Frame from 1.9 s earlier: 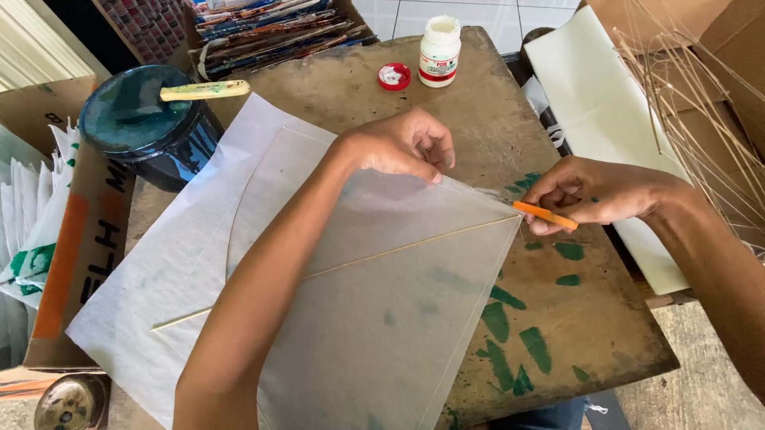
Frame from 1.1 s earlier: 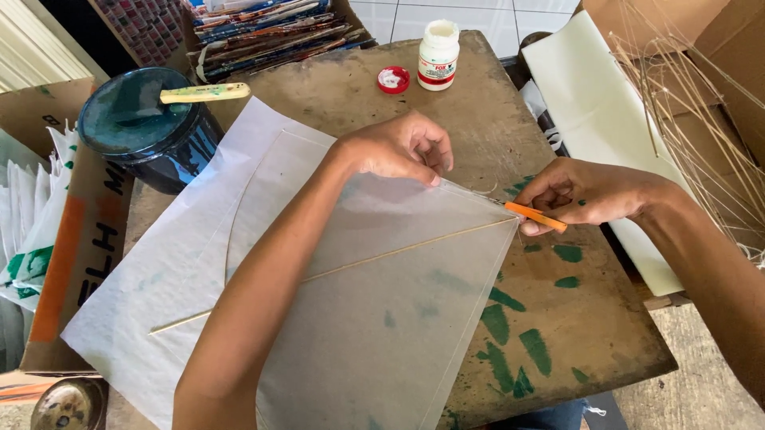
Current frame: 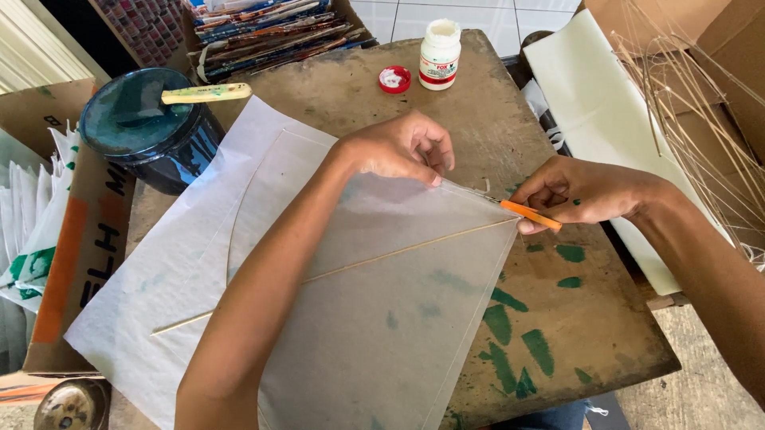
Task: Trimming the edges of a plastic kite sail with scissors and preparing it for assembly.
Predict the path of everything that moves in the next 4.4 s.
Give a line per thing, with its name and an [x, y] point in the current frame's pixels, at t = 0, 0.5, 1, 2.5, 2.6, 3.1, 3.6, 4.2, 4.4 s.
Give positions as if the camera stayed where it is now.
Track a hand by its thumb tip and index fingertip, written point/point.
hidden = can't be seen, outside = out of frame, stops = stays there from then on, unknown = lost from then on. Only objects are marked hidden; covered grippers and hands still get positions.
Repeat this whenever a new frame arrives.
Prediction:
orange-handled scissors: [519, 210] [520, 210] [515, 210] [505, 209] [505, 209] [502, 209] stops
left hand: [437, 186]/[447, 173] [426, 180]/[434, 169] [428, 182]/[435, 171] [418, 182]/[425, 169] stops
right hand: [519, 235]/[499, 232] [519, 234]/[504, 233] [515, 234]/[500, 231] [509, 233]/[488, 230] [505, 234]/[488, 231] [502, 232]/[485, 231] [500, 233]/[485, 234] [494, 229]/[486, 235] [494, 230]/[483, 232]

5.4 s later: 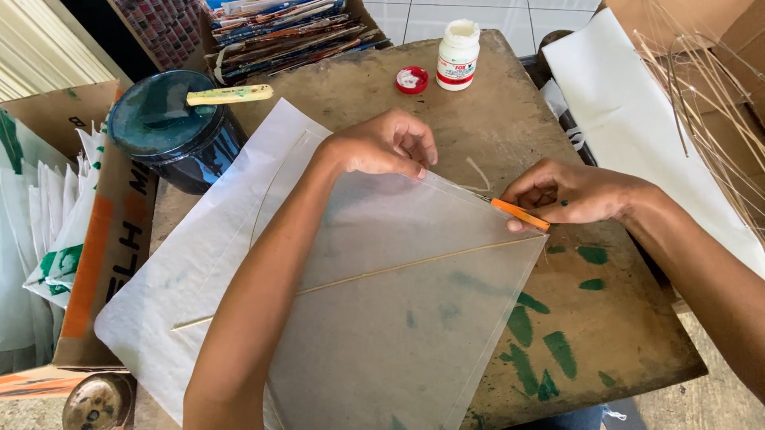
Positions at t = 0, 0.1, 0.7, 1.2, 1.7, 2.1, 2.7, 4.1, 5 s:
left hand: [424, 177]/[431, 167] [424, 178]/[431, 166] [426, 179]/[433, 167] [427, 177]/[432, 167] [426, 178]/[432, 167] [425, 178]/[431, 167] [425, 174]/[428, 166] [423, 174]/[427, 166] [408, 169]/[416, 163]

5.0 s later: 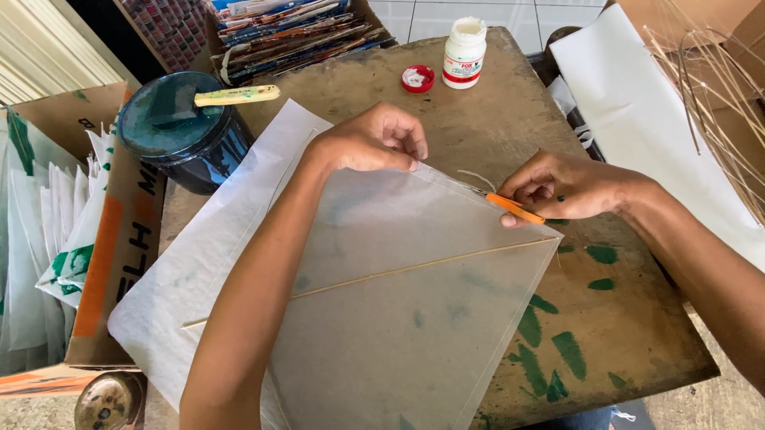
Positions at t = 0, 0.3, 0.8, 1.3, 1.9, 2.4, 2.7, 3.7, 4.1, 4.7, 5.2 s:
orange-handled scissors: [503, 203] [503, 204] [502, 203] [501, 203] [500, 202] [498, 202] [497, 202] [496, 201] [491, 201] [488, 199] [485, 198]
right hand: [502, 226]/[494, 230] [502, 227]/[499, 231] [501, 226]/[498, 232] [500, 225]/[495, 231] [498, 224]/[501, 231] [497, 224]/[502, 232] [495, 223]/[493, 230] [495, 224]/[488, 227] [487, 221]/[492, 229] stops

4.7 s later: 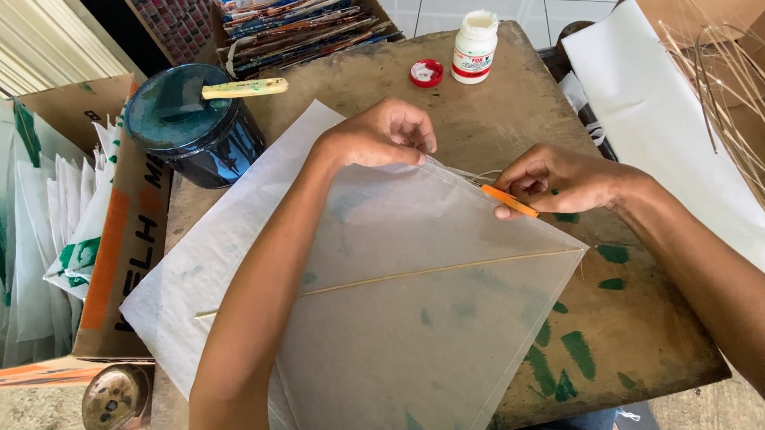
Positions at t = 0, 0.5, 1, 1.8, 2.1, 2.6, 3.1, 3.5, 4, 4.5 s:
orange-handled scissors: [498, 196] [496, 195] [492, 195] [487, 194] [486, 194] [488, 194] [484, 191] [482, 191] stops
left hand: [421, 160]/[429, 154] [419, 162]/[426, 154] [415, 161]/[429, 150] [416, 160]/[431, 147] [412, 158]/[428, 147] [395, 146]/[407, 143] [389, 141]/[403, 138] stops
right hand: [494, 216]/[501, 225] [492, 216]/[499, 226] [490, 214]/[491, 217] [483, 215]/[485, 219] [483, 216]/[485, 219] [486, 214]/[488, 217] [479, 211]/[482, 216] [477, 211]/[480, 218] [473, 211]/[479, 218] [472, 210]/[473, 216]

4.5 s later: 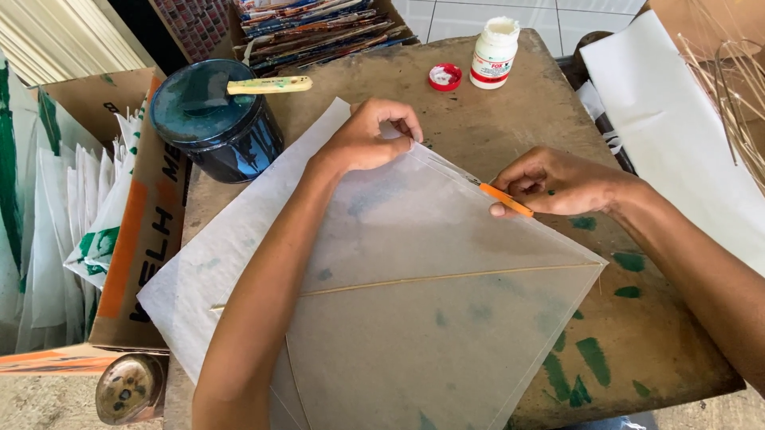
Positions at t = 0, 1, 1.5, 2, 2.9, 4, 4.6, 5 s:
orange-handled scissors: [496, 195] [492, 190] [492, 188] [490, 188] [486, 188] [480, 185] [476, 184] [482, 187]
left hand: [409, 141]/[422, 140] [412, 140]/[424, 138] [414, 140]/[427, 139] [414, 139]/[424, 138] [415, 140]/[425, 139] [414, 142]/[422, 139] [414, 141]/[424, 139] [401, 134]/[406, 144]
right hand: [490, 213]/[490, 219] [489, 209]/[493, 214] [487, 206]/[489, 212] [491, 204]/[485, 210] [482, 205]/[481, 207] stops

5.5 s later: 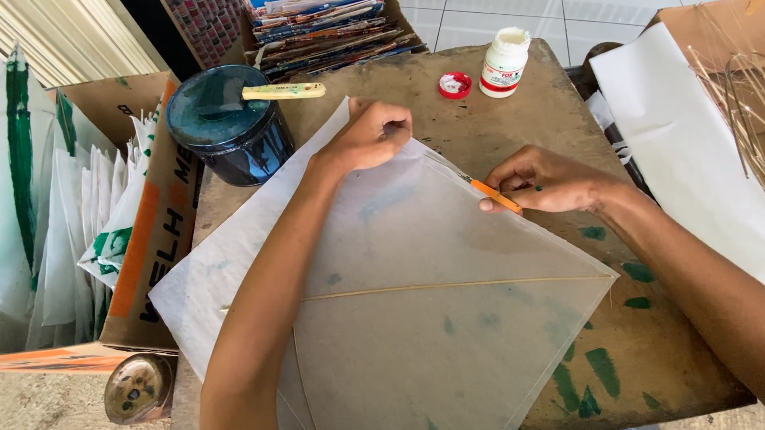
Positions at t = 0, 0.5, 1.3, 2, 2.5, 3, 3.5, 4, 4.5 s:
orange-handled scissors: [485, 190] [483, 190] [482, 190] [478, 188] [475, 184] [471, 184] [468, 183] stops
right hand: [483, 206]/[486, 212] [480, 207]/[484, 211] [478, 209]/[480, 210] [475, 204]/[478, 207] [470, 203]/[475, 207] [467, 201]/[471, 203] [465, 201]/[472, 203] stops

